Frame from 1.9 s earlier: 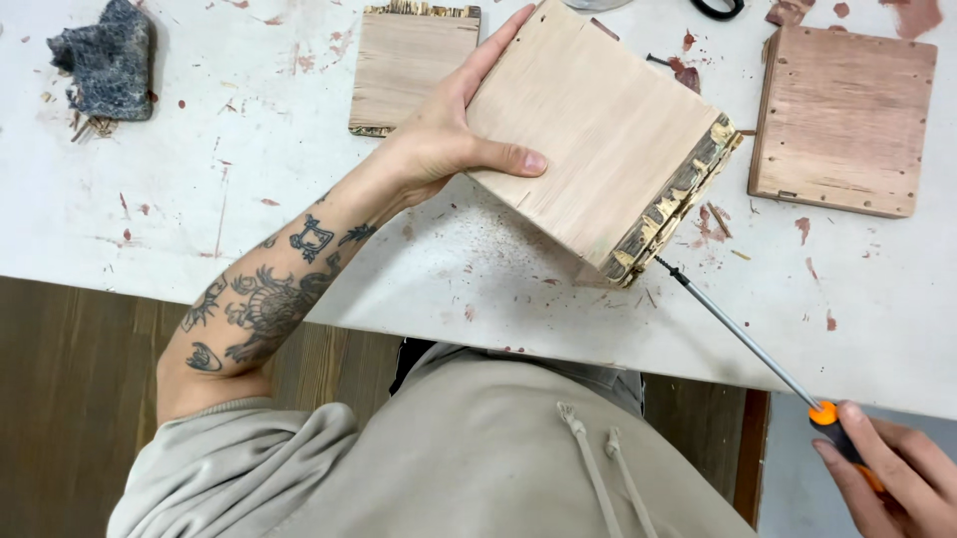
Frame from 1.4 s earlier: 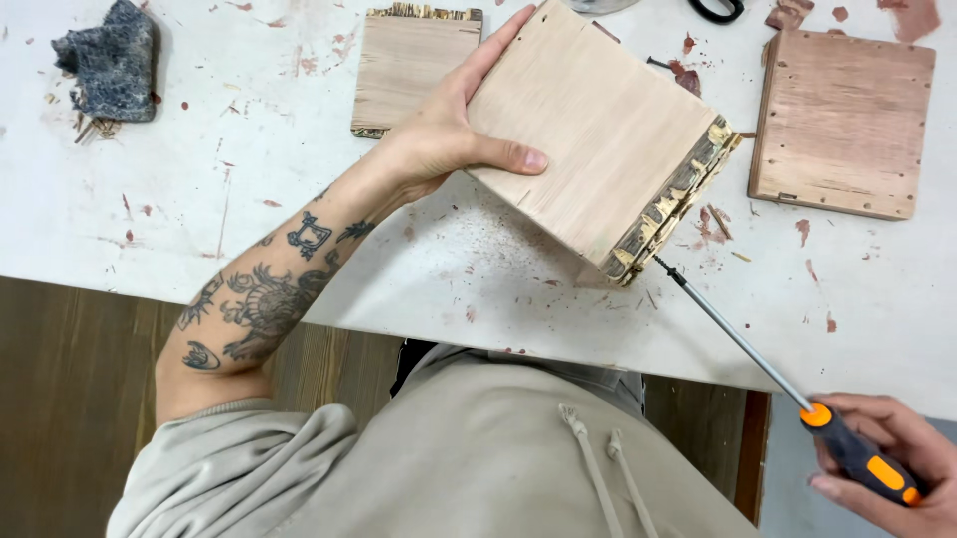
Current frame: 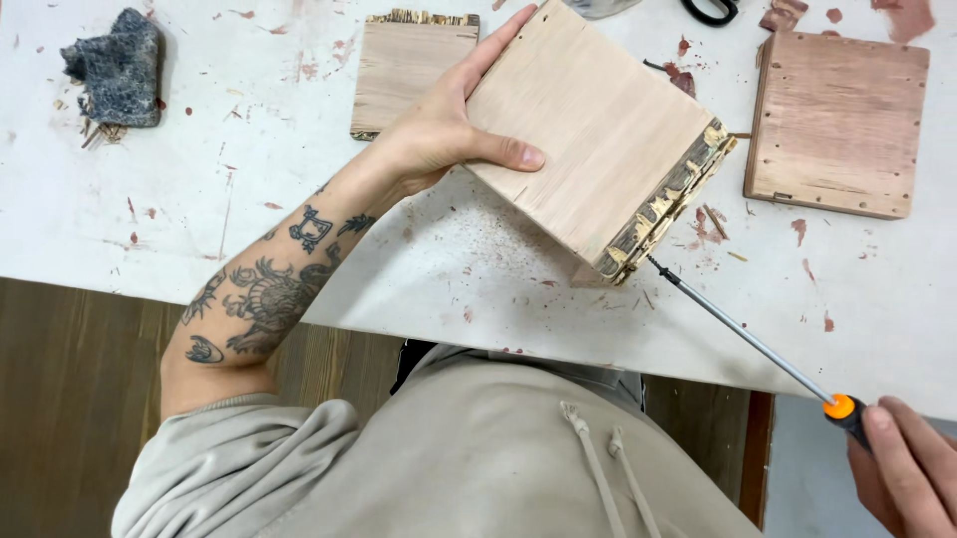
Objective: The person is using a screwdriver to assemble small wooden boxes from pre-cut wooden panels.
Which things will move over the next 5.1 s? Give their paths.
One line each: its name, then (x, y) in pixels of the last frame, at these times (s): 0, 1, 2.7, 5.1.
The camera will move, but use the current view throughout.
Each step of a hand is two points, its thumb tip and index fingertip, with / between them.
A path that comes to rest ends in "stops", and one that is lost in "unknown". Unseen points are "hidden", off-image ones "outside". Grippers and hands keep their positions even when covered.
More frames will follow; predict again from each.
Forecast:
screwdriver with orange and black handle: (839, 407) (818, 415) (848, 416) (865, 427)
left hand: (540, 161)/(532, 9) (541, 166)/(525, 25) (548, 171)/(537, 40) (500, 183)/(528, 157)
right hand: (859, 437)/(876, 409) (860, 454)/(816, 395) (867, 461)/(878, 466) (871, 483)/(904, 428)

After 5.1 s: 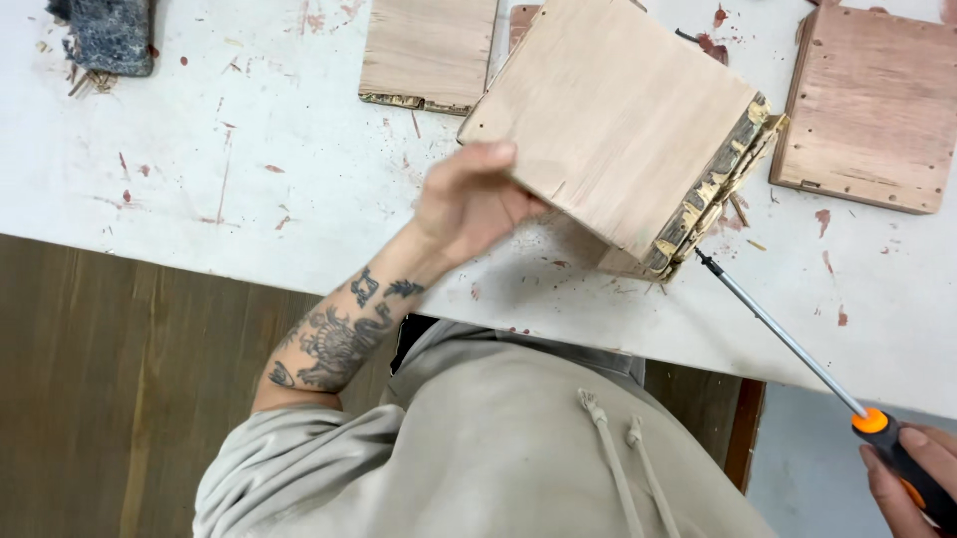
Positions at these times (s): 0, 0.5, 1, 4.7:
screwdriver with orange and black handle: (869, 423) hidden hidden (857, 452)
L-shaped assembly of plywood panels: (621, 131) (615, 127) (632, 123) (679, 147)
left hand: (523, 155)/(553, 127) (647, 214)/(651, 214) (655, 216)/(661, 181) (616, 147)/(637, 27)

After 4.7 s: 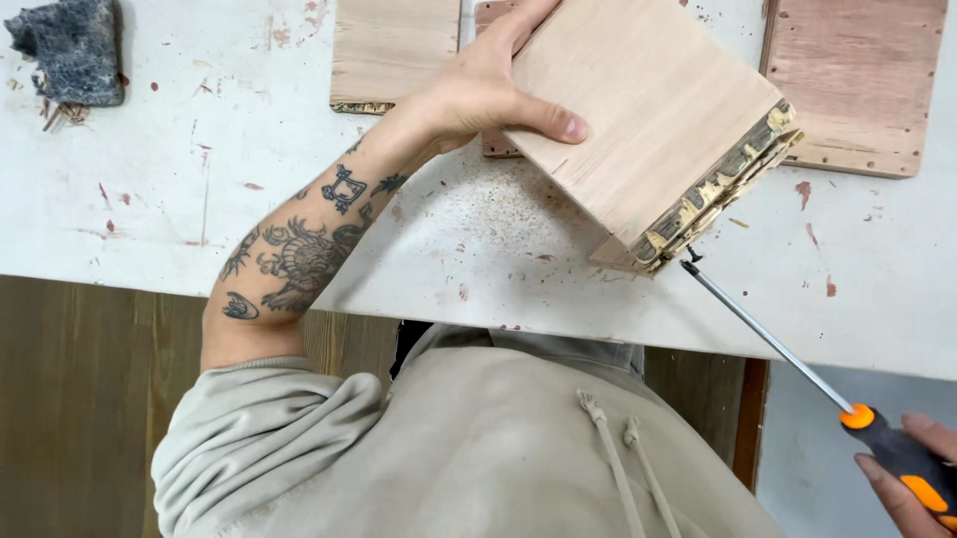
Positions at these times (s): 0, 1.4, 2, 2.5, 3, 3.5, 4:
screwdriver with orange and black handle: (857, 417) (840, 407) (824, 376) (823, 373) (827, 378) (815, 375) (842, 385)
L-shaped assembly of plywood panels: (646, 127) (628, 119) (588, 108) (591, 111) (613, 108) (599, 103) (614, 106)
left hand: (583, 133)/(594, 11) (564, 136)/outside (527, 130)/outside (532, 134)/outside (554, 131)/outside (539, 121)/outside (554, 121)/outside
right hand: (859, 455)/(886, 463) (852, 445)/(855, 414) (841, 413)/(824, 386) (836, 403)/(826, 385) (829, 423)/(847, 368) (819, 433)/(838, 370) (873, 436)/(869, 392)

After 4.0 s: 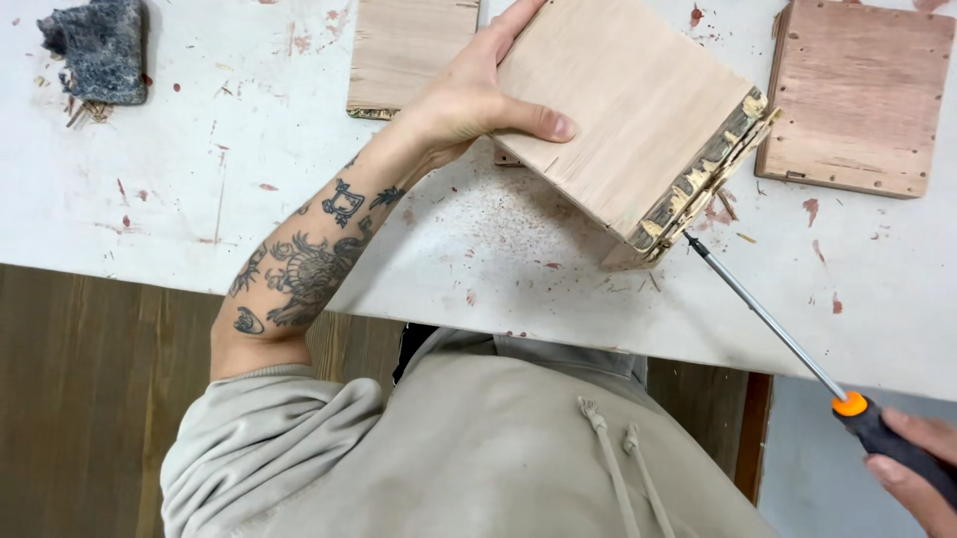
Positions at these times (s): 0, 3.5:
left hand: (572, 132)/outside (592, 131)/(598, 31)
right hand: (881, 456)/(877, 411) (920, 445)/(862, 414)

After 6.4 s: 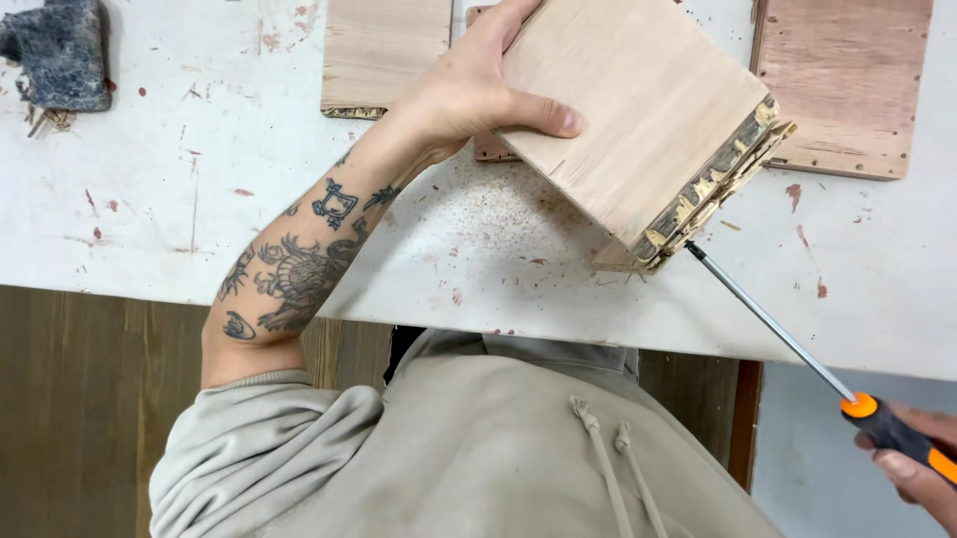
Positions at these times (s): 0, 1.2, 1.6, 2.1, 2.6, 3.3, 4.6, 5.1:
screwdriver with orange and black handle: (858, 405) (873, 407) (840, 407) (830, 390) (819, 372) (832, 387) (896, 342) (819, 241)
L-shaped assembly of plywood panels: (637, 120) (642, 123) (648, 122) (634, 116) (619, 114) (654, 137) (602, 105) (581, 96)
left hand: (580, 125)/(586, 17) (581, 122)/(586, 8) (586, 126)/(588, 11) (574, 125)/outside (556, 93)/(567, 0) (589, 106)/outside (544, 76)/(549, 2) (511, 55)/outside
right hand: (879, 442)/(880, 444) (894, 458)/(890, 426) (897, 444)/(851, 403) unknown

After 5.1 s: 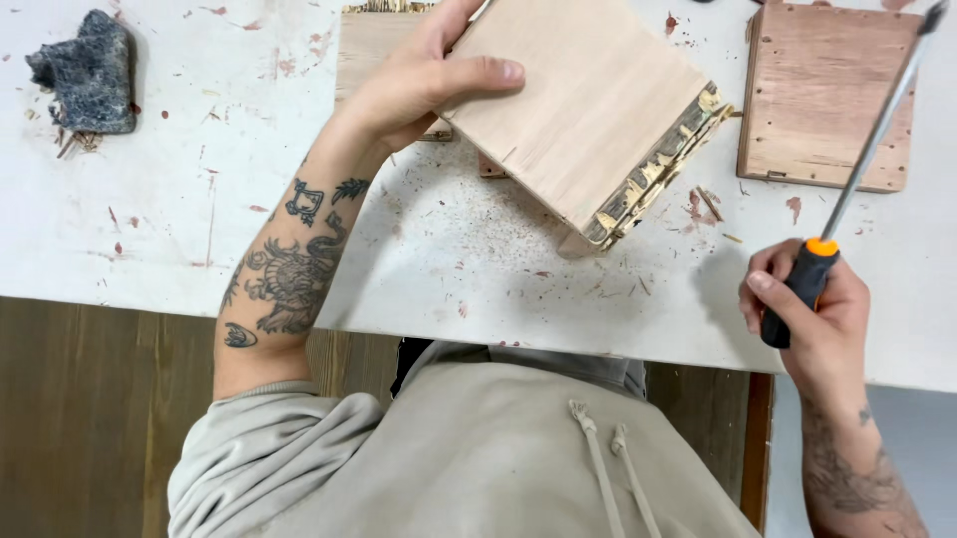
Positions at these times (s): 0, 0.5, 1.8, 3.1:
screwdriver with orange and black handle: (821, 248) (688, 93) (750, 153) (731, 116)
L-shaped assembly of plywood panels: (583, 111) (536, 108) (550, 205) (551, 205)
left hand: (516, 73)/(528, 8) (454, 47)/outside (599, 236)/(595, 187) (549, 193)/(563, 168)
right hand: (755, 274)/(778, 284) (637, 137)/(661, 136) (652, 210)/(710, 195) (642, 192)/(697, 165)

